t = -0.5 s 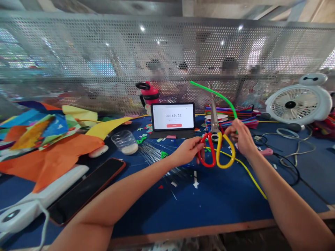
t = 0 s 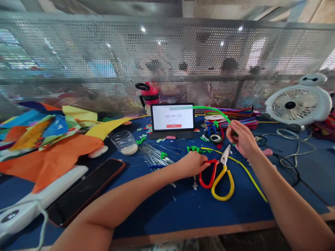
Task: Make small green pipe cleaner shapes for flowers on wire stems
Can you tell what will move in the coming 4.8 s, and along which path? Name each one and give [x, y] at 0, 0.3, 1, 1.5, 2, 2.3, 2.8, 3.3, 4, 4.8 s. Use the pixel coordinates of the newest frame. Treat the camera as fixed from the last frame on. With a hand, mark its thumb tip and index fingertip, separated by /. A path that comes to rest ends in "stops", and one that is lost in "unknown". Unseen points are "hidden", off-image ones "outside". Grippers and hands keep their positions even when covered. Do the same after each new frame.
long green pipe cleaner: [217, 112] [179, 133] [165, 153] [168, 154] [167, 154] [167, 154] [169, 158] [179, 162] [195, 155] [197, 154]
left hand: [209, 165]/[205, 170] [204, 148]/[212, 138] [194, 154]/[198, 152] [198, 159]/[197, 159] [197, 159]/[195, 159] [196, 161]/[196, 159] [199, 168]/[200, 165] [196, 157]/[193, 157] [199, 154]/[193, 159] [199, 154]/[194, 161]
right hand: [230, 123]/[231, 131] [208, 142]/[210, 149] [203, 154]/[201, 159] [205, 146]/[203, 150] [202, 152]/[207, 163] [202, 153]/[212, 164] [202, 147]/[208, 160] [199, 154]/[202, 153] [202, 146]/[204, 153] [198, 155]/[200, 154]

